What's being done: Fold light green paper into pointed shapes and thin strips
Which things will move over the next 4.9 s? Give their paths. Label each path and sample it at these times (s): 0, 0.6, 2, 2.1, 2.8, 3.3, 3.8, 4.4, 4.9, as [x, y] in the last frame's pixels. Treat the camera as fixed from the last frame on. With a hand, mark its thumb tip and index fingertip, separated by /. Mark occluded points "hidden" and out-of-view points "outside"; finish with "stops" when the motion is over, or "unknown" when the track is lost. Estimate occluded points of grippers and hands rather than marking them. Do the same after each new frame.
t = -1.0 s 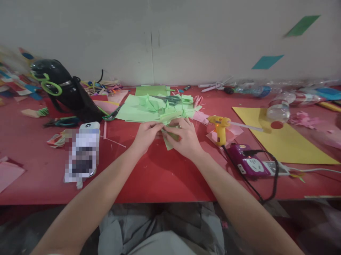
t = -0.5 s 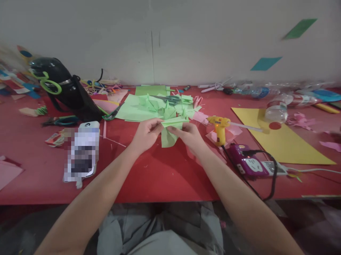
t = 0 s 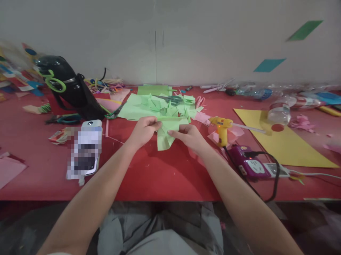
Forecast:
light green folded paper: [168, 132] [164, 123] [170, 121] [170, 121] [167, 130] [167, 131] stops
left hand: [163, 125]/[156, 129] [156, 118]/[152, 125] [164, 119]/[164, 119] [163, 119]/[163, 119] [164, 122]/[160, 125] [163, 125]/[159, 127] [168, 129]/[167, 131] [168, 129]/[165, 126] [168, 128]/[163, 123]
right hand: [168, 132]/[167, 133] [171, 127]/[175, 122] [180, 120]/[178, 112] [183, 115]/[176, 117] [170, 129]/[177, 136] [171, 130]/[174, 137] [168, 132]/[168, 132] [167, 132]/[172, 136] [167, 134]/[169, 137]

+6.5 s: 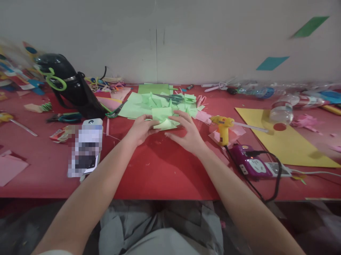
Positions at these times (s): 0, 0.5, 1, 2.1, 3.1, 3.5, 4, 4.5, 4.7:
light green folded paper: [164, 120] [164, 122] [172, 118] [168, 126] [166, 129] [164, 129] [167, 132] [166, 135] [166, 136]
left hand: [161, 121]/[153, 117] [162, 125]/[161, 122] [159, 120]/[163, 112] [169, 126]/[168, 121] [167, 121]/[165, 123] [165, 117]/[164, 122] [170, 123]/[169, 126] [170, 129]/[170, 128] [169, 130]/[173, 126]
right hand: [168, 132]/[169, 118] [171, 126]/[172, 121] [178, 119]/[177, 119] [173, 123]/[174, 119] [174, 124]/[172, 123] [174, 125]/[169, 119] [176, 121]/[173, 120] [172, 128]/[172, 133] [170, 128]/[172, 132]

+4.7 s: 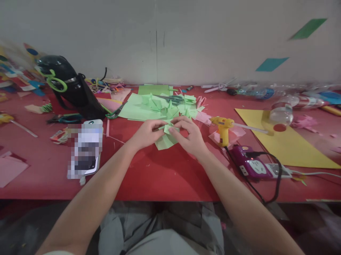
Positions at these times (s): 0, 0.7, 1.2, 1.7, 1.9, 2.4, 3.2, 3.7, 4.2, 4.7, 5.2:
light green folded paper: [166, 137] [170, 133] [168, 128] [167, 121] [172, 126] [170, 128] [169, 128] [168, 124] [172, 130] [168, 126] [168, 122]
left hand: [169, 131]/[173, 127] [172, 126]/[167, 128] [169, 129]/[169, 119] [162, 121]/[167, 118] [163, 120]/[166, 109] [169, 121]/[161, 121] [169, 121]/[162, 123] [166, 119]/[161, 121] [172, 125]/[164, 124] [164, 118]/[160, 117] [167, 123]/[166, 123]
right hand: [170, 129]/[172, 133] [176, 121]/[174, 119] [174, 128]/[172, 126] [180, 119]/[174, 124] [176, 123]/[174, 126] [174, 124]/[174, 124] [173, 125]/[174, 126] [177, 121]/[176, 122] [172, 127]/[170, 127] [170, 128]/[169, 127] [171, 131]/[170, 126]

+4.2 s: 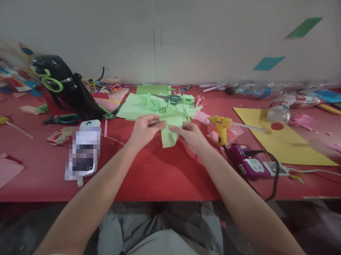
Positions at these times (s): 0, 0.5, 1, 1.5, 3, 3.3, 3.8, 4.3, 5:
light green folded paper: [170, 130] [166, 125] [166, 121] [166, 127] [168, 128] [169, 129] [175, 135] stops
left hand: [170, 124]/[163, 124] [163, 118]/[158, 117] [165, 123]/[165, 123] [165, 125]/[166, 122] [166, 123]/[163, 120] [167, 124]/[165, 121] [173, 130]/[173, 130] [172, 132]/[172, 130] [170, 132]/[173, 128]
right hand: [170, 127]/[168, 127] [168, 128]/[168, 127] [169, 131]/[168, 126] [180, 121]/[176, 115] [173, 131]/[167, 122] [174, 121]/[171, 119] [172, 129]/[173, 132] [171, 128]/[173, 130] [173, 127]/[173, 131]

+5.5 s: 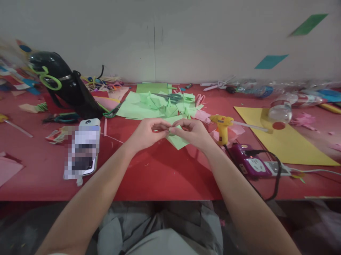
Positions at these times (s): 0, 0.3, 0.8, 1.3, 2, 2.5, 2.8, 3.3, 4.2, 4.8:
light green folded paper: [176, 135] [174, 134] [169, 137] [168, 136] [168, 138] [168, 133] [168, 135] [169, 137] [172, 134] [171, 132]
left hand: [171, 132]/[172, 128] [172, 130]/[174, 124] [171, 132]/[173, 129] [168, 132]/[171, 130] [169, 130]/[170, 132] [167, 124]/[169, 117] [167, 125]/[169, 123] [167, 127]/[168, 124] [171, 129]/[170, 127] [167, 129]/[167, 120]
right hand: [171, 130]/[173, 131] [172, 128]/[174, 129] [169, 132]/[172, 133] [170, 132]/[171, 134] [168, 133]/[170, 135] [168, 131]/[171, 128] [170, 128]/[169, 129] [170, 129]/[169, 130] [171, 128]/[174, 117] [174, 125]/[175, 130]

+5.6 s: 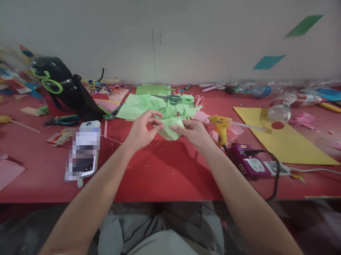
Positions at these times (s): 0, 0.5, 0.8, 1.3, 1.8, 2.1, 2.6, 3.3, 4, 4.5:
light green folded paper: [170, 128] [171, 130] [170, 131] [170, 133] [168, 134] [169, 132] [169, 132] [167, 129] [167, 125] [165, 117]
left hand: [165, 126]/[162, 118] [167, 127]/[165, 121] [165, 128]/[164, 123] [171, 129]/[157, 135] [169, 129]/[161, 134] [169, 128]/[159, 134] [168, 126]/[154, 131] [167, 128]/[161, 130] [156, 127]/[165, 119] [167, 121]/[164, 117]
right hand: [173, 126]/[170, 127] [173, 123]/[173, 124] [173, 122]/[173, 123] [171, 124]/[172, 125] [171, 124]/[171, 126] [173, 122]/[174, 124] [175, 123]/[174, 123] [174, 123]/[174, 128] [172, 124]/[176, 132] [174, 123]/[177, 130]

